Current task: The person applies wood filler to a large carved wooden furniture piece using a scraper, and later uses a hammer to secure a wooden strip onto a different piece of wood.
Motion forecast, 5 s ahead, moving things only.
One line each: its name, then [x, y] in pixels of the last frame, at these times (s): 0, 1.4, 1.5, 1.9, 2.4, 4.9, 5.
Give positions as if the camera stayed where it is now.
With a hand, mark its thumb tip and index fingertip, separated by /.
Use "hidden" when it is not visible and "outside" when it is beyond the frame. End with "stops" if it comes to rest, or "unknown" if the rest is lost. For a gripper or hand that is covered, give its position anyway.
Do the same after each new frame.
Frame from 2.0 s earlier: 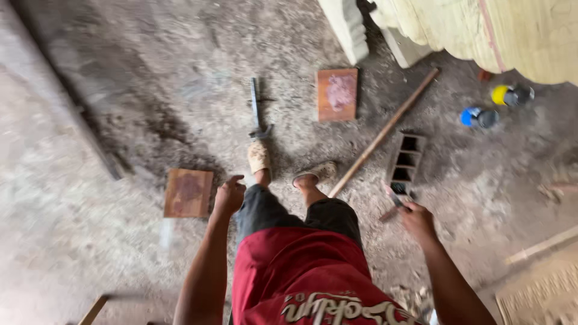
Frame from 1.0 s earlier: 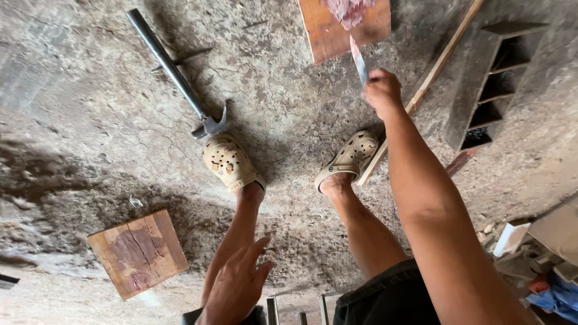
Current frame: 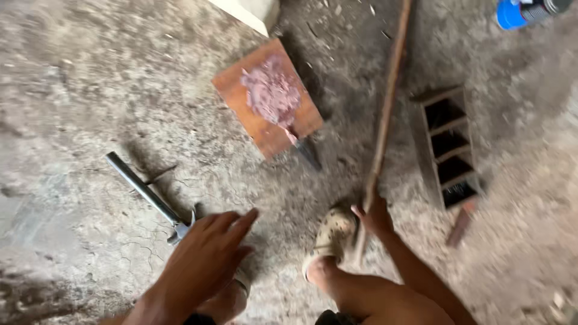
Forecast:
long dark wooden strip: [388, 108] [439, 164] [371, 164] outside hidden outside outside
left hand: [250, 246]/[254, 204] [227, 255]/[211, 227] [180, 222]/[157, 199] outside unknown

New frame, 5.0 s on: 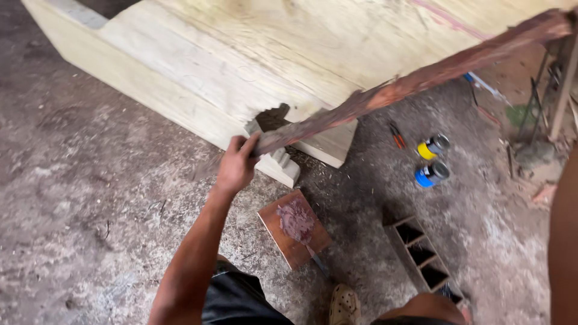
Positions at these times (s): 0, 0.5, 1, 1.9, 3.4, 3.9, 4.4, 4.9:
long dark wooden strip: [375, 97] [351, 173] [343, 178] [297, 283] [323, 271] [315, 275] [317, 281] [317, 281]
small metal nail: hidden hidden hidden hidden hidden hidden [400, 316] [414, 322]
left hand: [257, 159]/[258, 133] [272, 215]/[261, 167] [343, 187]/[342, 165] [326, 294]/[326, 282] [352, 295]/[355, 283] [335, 287]/[342, 279] [404, 315]/[401, 302] [415, 314]/[416, 313]
right hand: [531, 18]/[528, 8] [481, 131]/[475, 129] [491, 136]/[479, 141] outside [432, 270]/[432, 268] [431, 270]/[426, 265] [412, 303]/[408, 309] [419, 317]/[413, 320]

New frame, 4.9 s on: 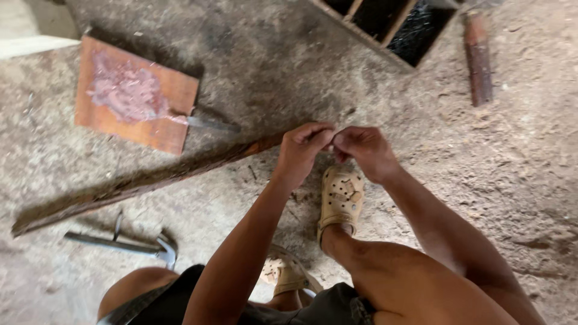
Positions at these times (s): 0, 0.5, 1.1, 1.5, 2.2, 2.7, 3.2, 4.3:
long dark wooden strip: [176, 172] [176, 172] [183, 173] [185, 172] [168, 174] [171, 180] [184, 167] [224, 170]
wooden-handled claw hammer: [477, 50] [448, 76] [377, 158] [356, 140] [340, 140] [367, 137] [397, 149] [391, 166]
small metal nail: [331, 144] [286, 152] [296, 126] [300, 123] [303, 127] hidden hidden hidden
left hand: [327, 133]/[332, 128] [287, 145]/[286, 141] [298, 121]/[299, 118] [299, 122]/[300, 118] [300, 122]/[303, 119] [298, 128]/[302, 123] [287, 129]/[293, 114] [327, 129]/[325, 114]
right hand: [338, 131]/[333, 138] [431, 109]/[449, 95] [378, 179]/[384, 164] [362, 153]/[365, 136] [353, 159]/[347, 127] [367, 153]/[374, 121] [400, 164]/[408, 137] [402, 174]/[412, 145]

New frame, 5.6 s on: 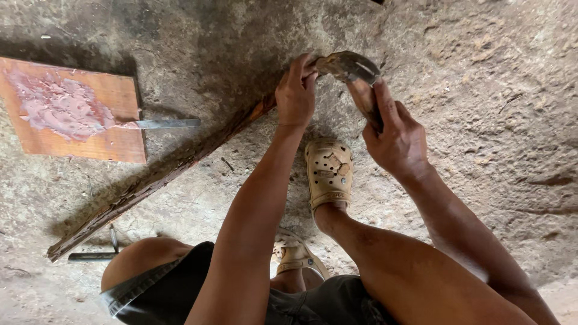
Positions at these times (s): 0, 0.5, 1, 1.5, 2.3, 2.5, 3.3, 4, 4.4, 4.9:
long dark wooden strip: [191, 156] [182, 148] [188, 158] [185, 170] [177, 170] [181, 167] [204, 142] [220, 138] [220, 123] [208, 167]
wooden-handled claw hammer: [366, 101] [351, 91] [364, 92] [351, 96] [344, 104] [390, 120] [395, 138] stops
wooden compartment nail box: outside outside outside outside outside outside outside outside [73, 30] [73, 30]
left hand: [312, 71]/[308, 51] [311, 69]/[309, 48] [287, 85]/[293, 72] [291, 98]/[296, 85] [288, 97]/[293, 85] [280, 100]/[287, 81] [300, 85]/[302, 64] [212, 147]/[211, 127] [215, 135]/[211, 122] [223, 160]/[223, 142]
right hand: [376, 118]/[383, 78] [365, 104]/[368, 66] [378, 109]/[380, 73] [364, 107]/[364, 69] [361, 117]/[358, 82] [384, 136]/[397, 98] [376, 68]/[385, 79] outside [350, 29]/[344, 18] unknown

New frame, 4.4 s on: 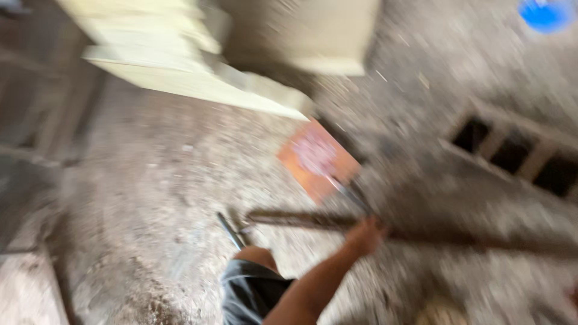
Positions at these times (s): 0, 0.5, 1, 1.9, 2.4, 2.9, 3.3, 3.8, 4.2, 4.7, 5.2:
long dark wooden strip: [397, 233] [375, 247] [392, 246] [402, 242] [411, 245] [423, 245] [418, 247] [417, 244] [409, 245] [411, 249] [405, 243]
wooden-handled claw hammer: outside outside outside outside outside outside [576, 320] [563, 276] [571, 271] outside [564, 272]
small metal nail: hidden hidden hidden [491, 303] [498, 259] [502, 256] [503, 258] [504, 260] [500, 260] hidden hidden
left hand: [383, 236]/[384, 228] [382, 252]/[392, 244] [382, 245]/[386, 241] [473, 300]/[478, 294] [502, 257]/[502, 258] [503, 252]/[506, 252] [499, 254]/[503, 255] [499, 252]/[506, 256] [499, 255]/[502, 254] [481, 264]/[488, 253] [461, 260]/[473, 251]

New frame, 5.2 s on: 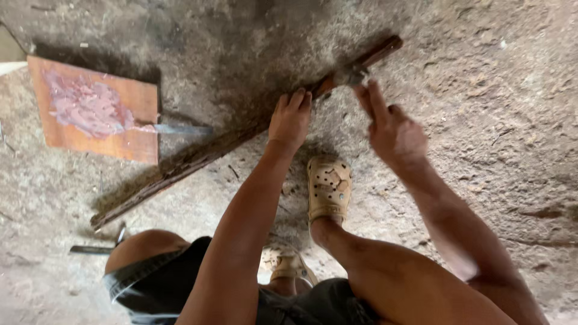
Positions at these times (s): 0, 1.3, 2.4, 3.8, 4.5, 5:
long dark wooden strip: [249, 132] [240, 147] [237, 136] [263, 130] [273, 132] [274, 127]
wooden-handled claw hammer: [364, 97] [400, 159] [338, 181] [338, 181] [401, 167] [383, 167]
left hand: [304, 108]/[308, 92] [276, 141]/[285, 117] [204, 163]/[206, 142] [269, 139]/[266, 120] [272, 107]/[271, 98] [287, 117]/[288, 111]
right hand: [377, 113]/[373, 77] [389, 162]/[402, 141] outside [307, 86]/[307, 53] [395, 138]/[425, 115] [376, 174]/[387, 160]

